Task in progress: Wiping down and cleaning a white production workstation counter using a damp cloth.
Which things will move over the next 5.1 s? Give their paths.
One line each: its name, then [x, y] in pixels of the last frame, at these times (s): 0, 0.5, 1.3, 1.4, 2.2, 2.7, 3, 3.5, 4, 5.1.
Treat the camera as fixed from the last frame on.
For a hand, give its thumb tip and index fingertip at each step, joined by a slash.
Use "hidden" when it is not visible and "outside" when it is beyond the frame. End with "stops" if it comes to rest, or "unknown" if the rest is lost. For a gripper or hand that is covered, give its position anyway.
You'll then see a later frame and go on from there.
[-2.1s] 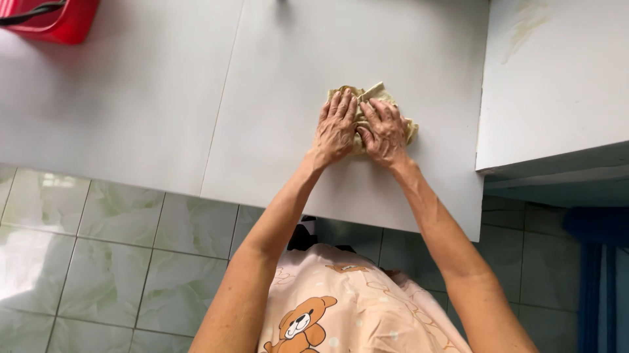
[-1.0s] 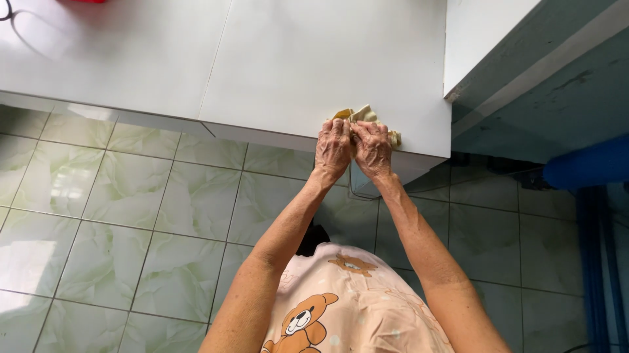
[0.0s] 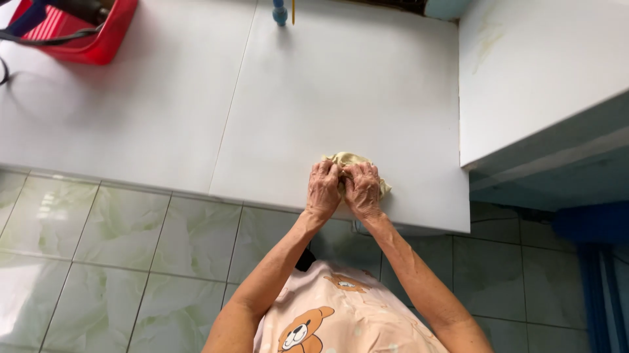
pale yellow cleaning cloth: [351, 171] [364, 101] [374, 36] [374, 38] [418, 52] [398, 53] [396, 63] [403, 108] [433, 188] [436, 141]
left hand: [340, 180]/[339, 170] [354, 107]/[355, 97] [368, 29]/[367, 26] [367, 30]/[367, 25] [412, 53]/[417, 50] [381, 62]/[387, 48] [384, 68]/[388, 60] [391, 117]/[394, 110] [418, 189]/[425, 183] [447, 172]/[443, 144]
right hand: [346, 177]/[343, 171] [361, 102]/[360, 99] [373, 23]/[373, 22] [371, 26]/[371, 24] [424, 53]/[422, 52] [390, 52]/[392, 45] [388, 66]/[392, 62] [400, 114]/[398, 107] [420, 201]/[429, 182] [456, 171]/[456, 163]

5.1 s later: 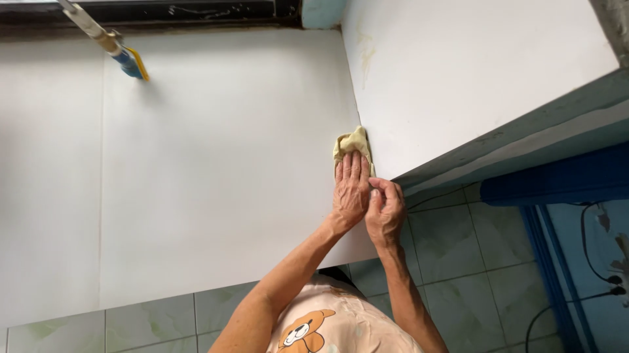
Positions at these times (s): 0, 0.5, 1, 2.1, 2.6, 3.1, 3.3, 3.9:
pale yellow cleaning cloth: [352, 152] [352, 131] [343, 73] [348, 64] [370, 131] [384, 167] [390, 181] [385, 191]
left hand: [372, 183]/[360, 154] [367, 156]/[360, 132] [356, 90]/[353, 73] [345, 81]/[351, 75] [374, 147]/[376, 138] [391, 189]/[392, 177] [396, 202]/[397, 189] [384, 214]/[391, 199]
right hand: [375, 190]/[373, 180] [336, 156]/[349, 135] [329, 89]/[332, 80] [336, 103]/[345, 98] [340, 143]/[351, 137] [351, 180]/[360, 176] [355, 195]/[363, 187] [429, 205]/[417, 194]

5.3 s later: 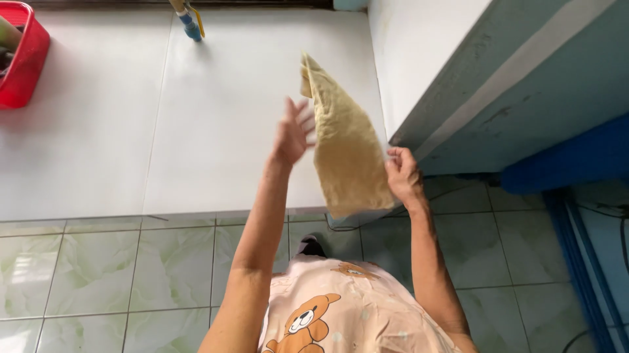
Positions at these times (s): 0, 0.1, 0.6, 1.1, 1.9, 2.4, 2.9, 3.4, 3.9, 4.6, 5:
pale yellow cleaning cloth: [346, 149] [344, 151] [341, 148] [350, 97] [354, 123] [360, 102] [346, 85] [342, 42] [354, 50] [371, 135] [378, 149]
left hand: [288, 105]/[313, 104] [308, 122]/[317, 121] [323, 143]/[325, 113] [330, 126]/[336, 118] [350, 142]/[350, 121] [354, 120]/[358, 98] [343, 87]/[345, 73] [337, 44]/[338, 26] [346, 63]/[348, 52] [363, 147]/[367, 141] [370, 162]/[374, 153]
right hand: [391, 159]/[391, 153] [383, 160]/[388, 149] [355, 132]/[351, 127] [370, 129]/[370, 123] [356, 143]/[359, 125] [354, 121]/[363, 103] [354, 81]/[351, 74] [344, 44]/[349, 24] [357, 73]/[358, 53] [370, 159]/[377, 144] [373, 168]/[378, 155]

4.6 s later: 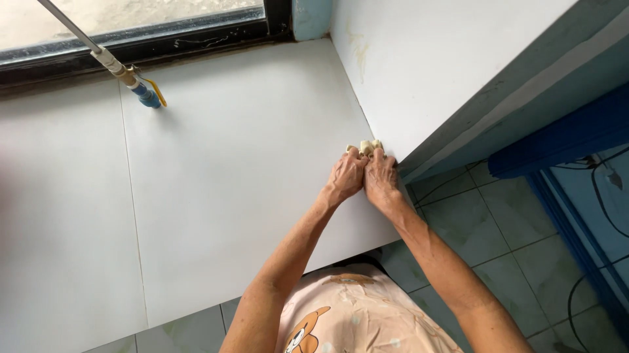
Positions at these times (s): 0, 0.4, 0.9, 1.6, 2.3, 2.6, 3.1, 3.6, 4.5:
pale yellow cleaning cloth: [367, 154] [379, 168] [396, 214] [459, 268] [397, 197] [373, 165] [325, 167] [333, 183] [358, 158]
left hand: [363, 170]/[365, 162] [375, 185]/[377, 174] [400, 236]/[400, 225] [461, 264]/[466, 251] [348, 187]/[348, 175] [296, 153]/[293, 142] [284, 159]/[267, 153] [313, 170]/[320, 149] [343, 148]/[341, 128]
right hand: [370, 177]/[373, 160] [377, 187]/[378, 173] [397, 229]/[400, 218] [496, 262]/[462, 244] [451, 186]/[457, 169] [443, 177]/[444, 159] [383, 181]/[377, 173] [368, 198]/[367, 197] [363, 179]/[366, 156]

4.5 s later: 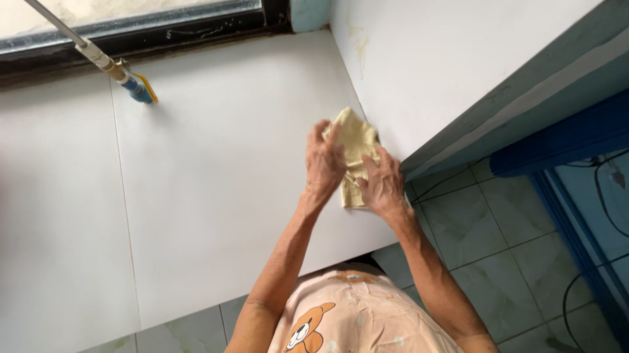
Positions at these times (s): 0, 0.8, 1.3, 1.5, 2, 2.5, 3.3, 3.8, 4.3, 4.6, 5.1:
pale yellow cleaning cloth: [354, 157] [356, 130] [328, 46] [325, 48] [327, 54] [350, 106] [360, 175] [395, 106] outside [438, 90] [457, 63]
left hand: [339, 146]/[336, 125] [350, 136]/[351, 122] [328, 59]/[330, 41] [316, 53]/[318, 42] [323, 62]/[323, 55] [349, 118]/[350, 112] [360, 173]/[352, 157] [415, 128]/[389, 96] [511, 66]/outside [458, 122]/[470, 88] [468, 97]/[484, 57]
right hand: [359, 179]/[363, 155] [342, 160]/[351, 129] [324, 70]/[334, 50] [315, 74]/[323, 45] [328, 83]/[330, 67] [349, 138]/[355, 120] [387, 170]/[381, 157] [491, 108]/[510, 80] [489, 102]/[512, 63] [494, 99]/[514, 57] [491, 91]/[514, 55]

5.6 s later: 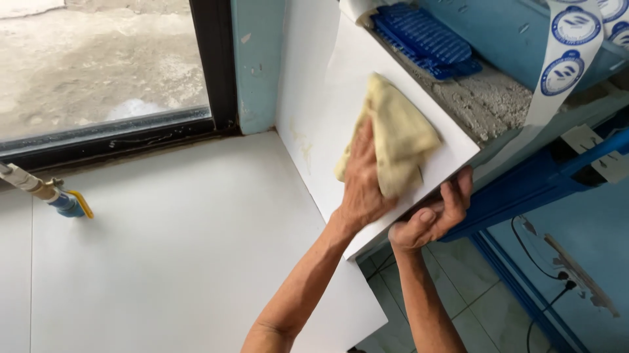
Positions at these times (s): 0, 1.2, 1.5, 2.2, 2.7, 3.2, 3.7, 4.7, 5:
pale yellow cleaning cloth: [391, 135] [385, 145] [338, 104] [358, 189] [300, 102] [281, 128] [313, 169] [324, 184] [364, 190]
left hand: [415, 179]/[410, 137] [387, 140]/[384, 112] [378, 176]/[373, 148] [391, 228]/[380, 200] [314, 163]/[308, 147] [280, 170]/[276, 160] [285, 201]/[280, 194] [346, 212]/[333, 210] [383, 220]/[371, 185]
right hand: [429, 209]/[445, 179] [427, 217]/[439, 177] [415, 216]/[429, 177] [313, 237]/[305, 224] [275, 177]/[273, 153] [270, 181]/[266, 166] [262, 248]/[251, 247] [312, 241]/[300, 238] [328, 272]/[315, 270]

